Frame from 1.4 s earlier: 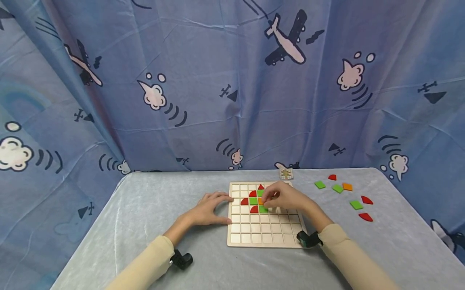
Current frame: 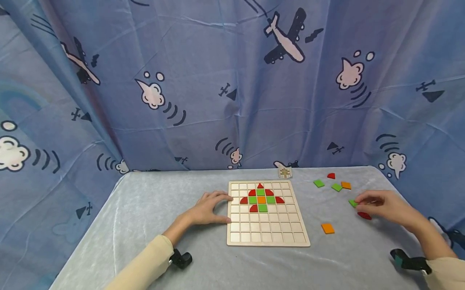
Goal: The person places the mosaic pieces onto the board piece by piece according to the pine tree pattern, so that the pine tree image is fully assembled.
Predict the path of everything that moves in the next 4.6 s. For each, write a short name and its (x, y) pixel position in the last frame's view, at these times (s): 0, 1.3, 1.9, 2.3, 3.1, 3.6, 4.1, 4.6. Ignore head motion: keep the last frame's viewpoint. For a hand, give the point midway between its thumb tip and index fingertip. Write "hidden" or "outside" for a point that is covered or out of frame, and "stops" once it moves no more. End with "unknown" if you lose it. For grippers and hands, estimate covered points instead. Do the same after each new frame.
red quarter-circle tile: (365, 215) (363, 214) (354, 208) (338, 205) (316, 202) (305, 202) (291, 205) (279, 208)
right hand: (361, 205) (369, 216) (360, 209) (344, 204) (321, 202) (310, 202) (297, 201) (286, 205)

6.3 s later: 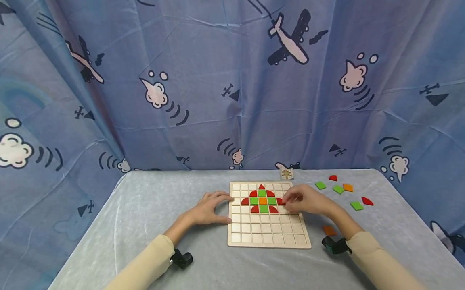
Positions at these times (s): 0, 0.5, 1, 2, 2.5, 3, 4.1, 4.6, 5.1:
orange square tile: (329, 230) (329, 230) (329, 230) (328, 231) (330, 232) (325, 227) (291, 220) (274, 217) (267, 217)
right hand: (292, 205) (314, 208) (331, 214) (335, 230) (336, 232) (331, 225) (299, 218) (282, 216) (274, 215)

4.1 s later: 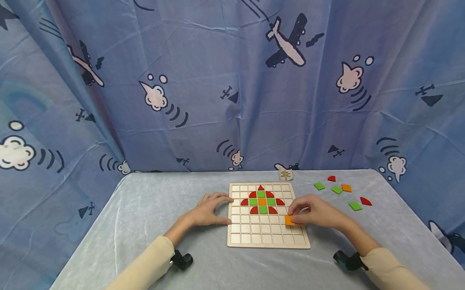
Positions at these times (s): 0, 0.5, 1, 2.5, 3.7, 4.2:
orange square tile: (290, 220) (273, 217) (266, 218) stops
right hand: (298, 218) (281, 216) (273, 215) (277, 215) (327, 195) (327, 187)

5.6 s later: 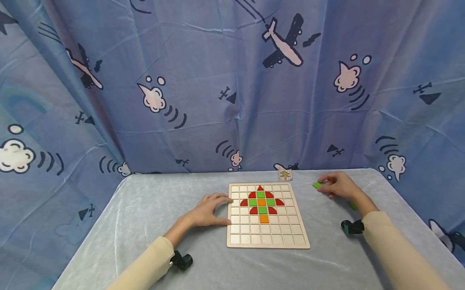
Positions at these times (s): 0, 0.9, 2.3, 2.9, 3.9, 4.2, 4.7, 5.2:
green square tile: (318, 185) (316, 186) (313, 190) (303, 199) (275, 216) (268, 217) (259, 217) (255, 219)
right hand: (324, 186) (324, 188) (321, 191) (310, 198) (283, 213) (275, 214) (267, 214) (263, 217)

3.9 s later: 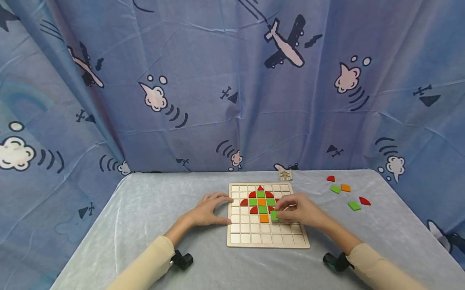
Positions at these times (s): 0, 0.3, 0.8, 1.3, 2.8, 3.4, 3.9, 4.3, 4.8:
green square tile: (275, 216) (268, 217) (259, 216) (256, 218) stops
right hand: (283, 213) (276, 214) (267, 214) (264, 217) (283, 209) (317, 207) (345, 200) (361, 198) (359, 203)

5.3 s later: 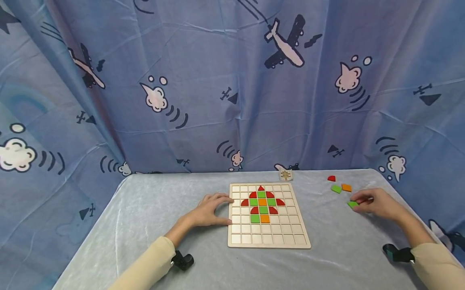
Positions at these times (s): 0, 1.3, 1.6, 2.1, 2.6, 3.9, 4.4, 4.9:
green square tile: (353, 205) (343, 203) (334, 205) (321, 210) (308, 215) (282, 219) (275, 218) (275, 218)
right hand: (359, 205) (350, 202) (342, 203) (328, 208) (316, 213) (291, 216) (284, 216) (283, 215)

